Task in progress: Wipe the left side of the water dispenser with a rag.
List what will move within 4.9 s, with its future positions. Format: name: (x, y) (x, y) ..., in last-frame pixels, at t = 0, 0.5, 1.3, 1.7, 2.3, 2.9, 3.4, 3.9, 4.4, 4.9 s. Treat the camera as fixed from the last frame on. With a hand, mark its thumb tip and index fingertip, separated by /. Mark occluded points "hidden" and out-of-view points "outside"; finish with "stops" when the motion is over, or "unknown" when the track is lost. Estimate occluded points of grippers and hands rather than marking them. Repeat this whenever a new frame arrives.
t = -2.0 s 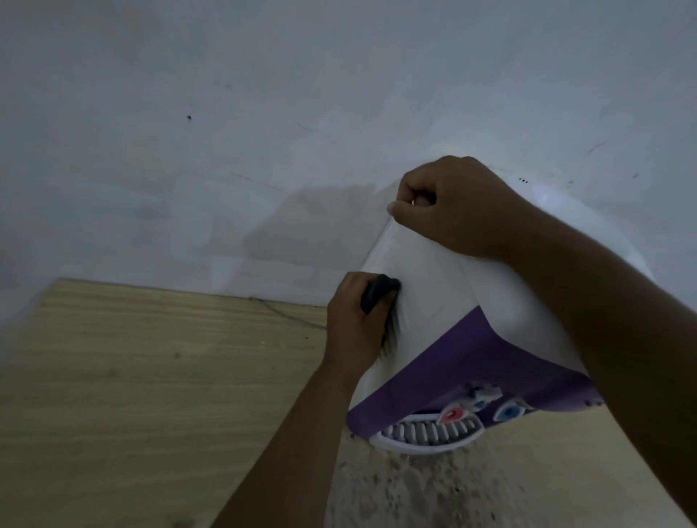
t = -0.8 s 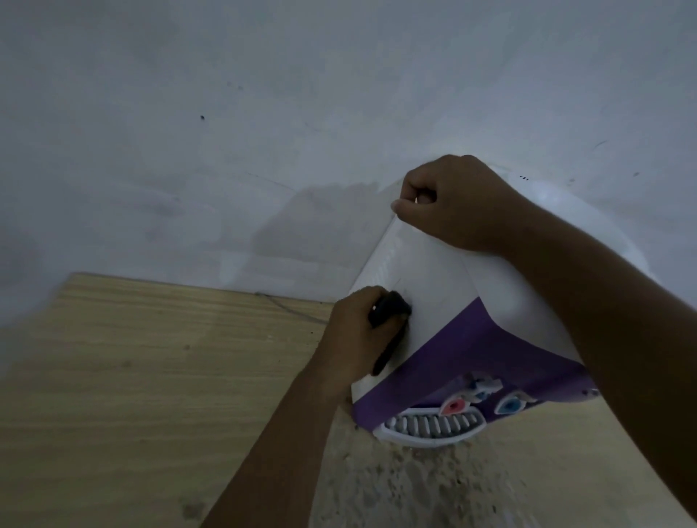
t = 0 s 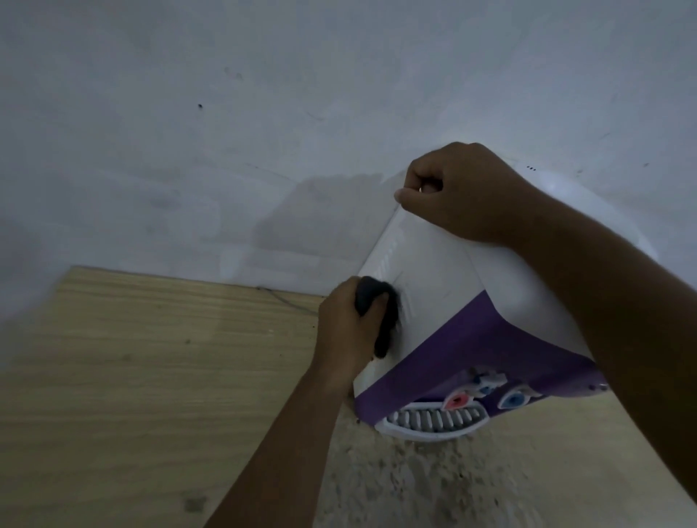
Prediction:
dark rag with yellow markings: (378, 304) (372, 322) (368, 335) (370, 324) (372, 328) (377, 341) (381, 338) (356, 376) (361, 369) (356, 310)
left hand: (380, 293)/(382, 301) (376, 319)/(374, 325) (368, 328)/(372, 322) (370, 319)/(377, 321) (376, 320)/(375, 337) (385, 337)/(383, 342) (392, 334)/(387, 340) (371, 369)/(371, 374) (376, 359)/(375, 370) (351, 307)/(357, 319)

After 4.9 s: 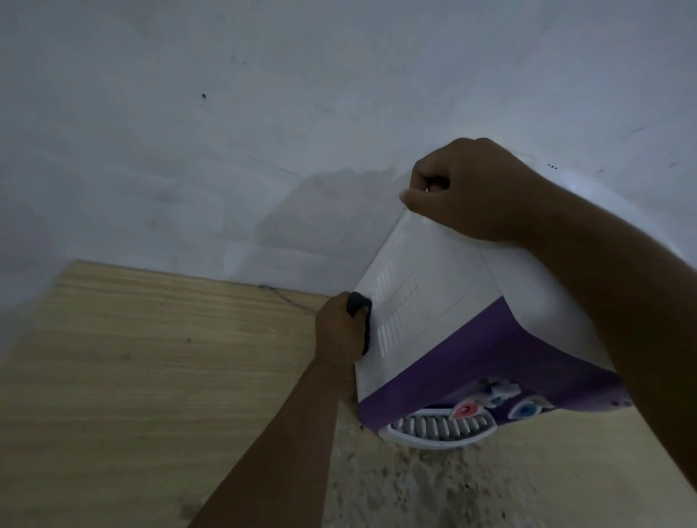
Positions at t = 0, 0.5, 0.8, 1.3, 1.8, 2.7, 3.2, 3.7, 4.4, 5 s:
dark rag with yellow markings: (360, 311) (362, 320) (361, 324) (364, 308) (365, 295) (373, 302) (371, 302) (375, 279) (375, 289) (402, 283)
left hand: (356, 308)/(361, 321) (370, 316)/(374, 313) (368, 318)/(369, 321) (371, 302)/(372, 311) (365, 293)/(369, 299) (376, 299)/(383, 299) (374, 296)/(382, 295) (380, 269)/(383, 269) (379, 280)/(376, 284) (402, 276)/(407, 275)

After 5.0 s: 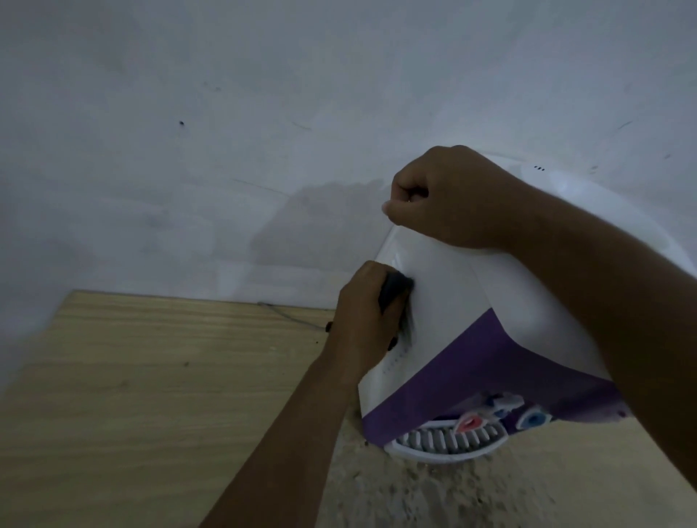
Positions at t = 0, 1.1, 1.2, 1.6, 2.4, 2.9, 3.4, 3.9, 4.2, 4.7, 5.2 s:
dark rag with yellow markings: (395, 295) (387, 371) (382, 370) (394, 356) (381, 381) (396, 320) (396, 318) (393, 321) (366, 389) (405, 360) (367, 393)
left hand: (395, 288)/(401, 286) (391, 368)/(399, 371) (386, 367)/(391, 372) (399, 350)/(405, 353) (389, 378)/(396, 377) (397, 311)/(401, 314) (399, 309)/(402, 308) (402, 315)/(402, 314) (380, 387)/(386, 385) (409, 354)/(418, 346) (370, 384)/(375, 387)

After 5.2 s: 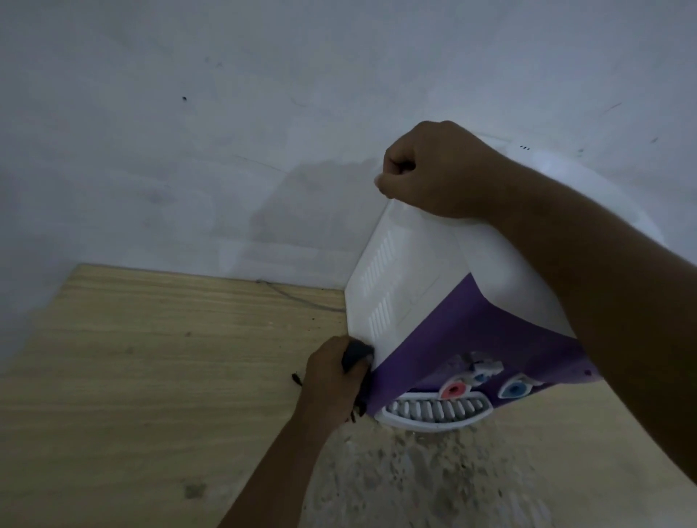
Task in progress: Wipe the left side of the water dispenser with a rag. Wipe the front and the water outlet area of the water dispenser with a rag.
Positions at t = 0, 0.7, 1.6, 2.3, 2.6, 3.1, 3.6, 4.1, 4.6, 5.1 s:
dark rag with yellow markings: (358, 363) (367, 427) (416, 429) (488, 391) (521, 379) (541, 380) (518, 380) (577, 395) (625, 409) (683, 411)
left hand: (362, 354)/(367, 357) (361, 391)/(364, 409) (397, 408)/(404, 404) (474, 356)/(482, 362) (528, 348)/(515, 359) (549, 359)/(545, 349) (529, 363)/(519, 348) (581, 363)/(575, 355) (627, 398)/(629, 383) outside/(678, 383)
right hand: (381, 175)/(402, 187) (383, 178)/(399, 190) (542, 193)/(539, 223) (691, 253)/(681, 280) outside outside outside outside outside outside

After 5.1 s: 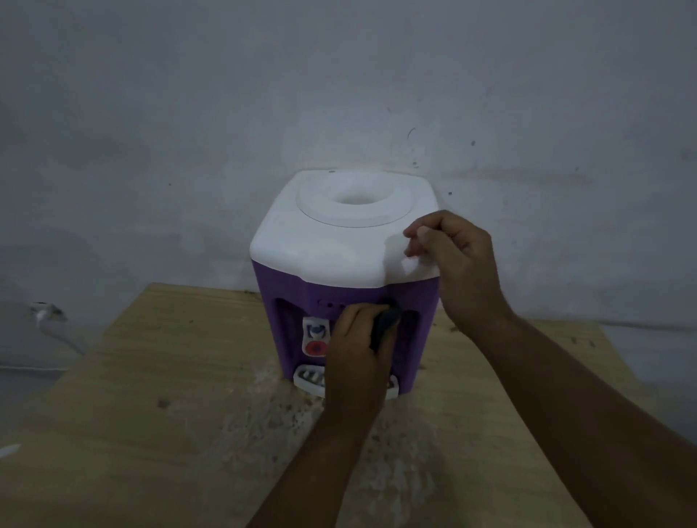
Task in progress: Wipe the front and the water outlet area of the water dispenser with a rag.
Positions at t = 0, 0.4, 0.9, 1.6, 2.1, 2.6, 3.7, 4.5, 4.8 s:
dark rag with yellow markings: (386, 327) (360, 322) (415, 324) (412, 315) (450, 299) (429, 291) (375, 317) (417, 302) (382, 328)
left hand: (394, 318)/(392, 309) (374, 304)/(365, 314) (313, 290)/(315, 317) (302, 290)/(285, 301) (302, 291)/(287, 303) (301, 292)/(287, 303) (300, 294)/(284, 306) (278, 292)/(271, 314) (278, 294)/(275, 313)
right hand: (423, 234)/(410, 241) (366, 388)/(372, 325) (417, 339)/(428, 321) (411, 319)/(427, 289) (449, 306)/(459, 284) (428, 294)/(437, 272) (377, 316)/(367, 302) (431, 288)/(432, 285) (379, 307)/(371, 313)

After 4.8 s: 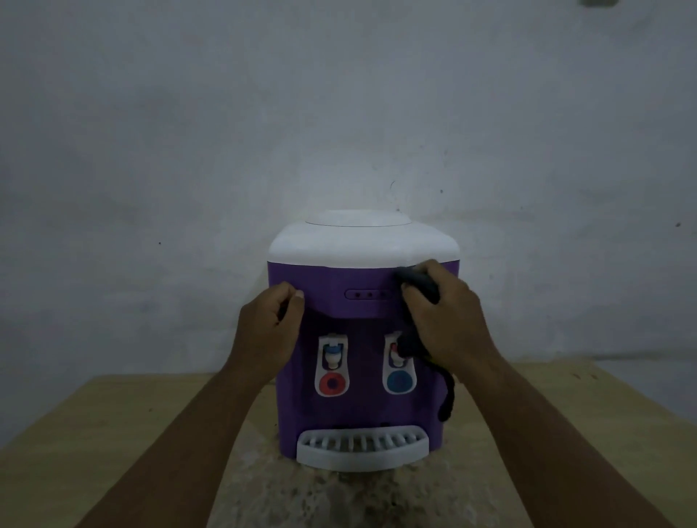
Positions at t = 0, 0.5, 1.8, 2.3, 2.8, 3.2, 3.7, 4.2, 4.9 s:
dark rag with yellow markings: (417, 298) (397, 291) (436, 277) (444, 300) (427, 309) (355, 323) (392, 333) (362, 339) (283, 346)
left hand: (299, 289)/(292, 316) (298, 292)/(291, 318) (300, 294)/(290, 319) (300, 293)/(289, 320) (301, 294)/(290, 320) (301, 293)/(291, 320) (301, 294)/(288, 320) (300, 297)/(288, 321) (292, 292)/(277, 322)
right hand: (410, 278)/(404, 282) (391, 262)/(385, 263) (440, 255)/(436, 254) (446, 282)/(444, 280) (428, 290)/(430, 291) (358, 333)/(355, 308) (416, 310)/(415, 304) (378, 322)/(379, 308) (282, 343)/(280, 319)

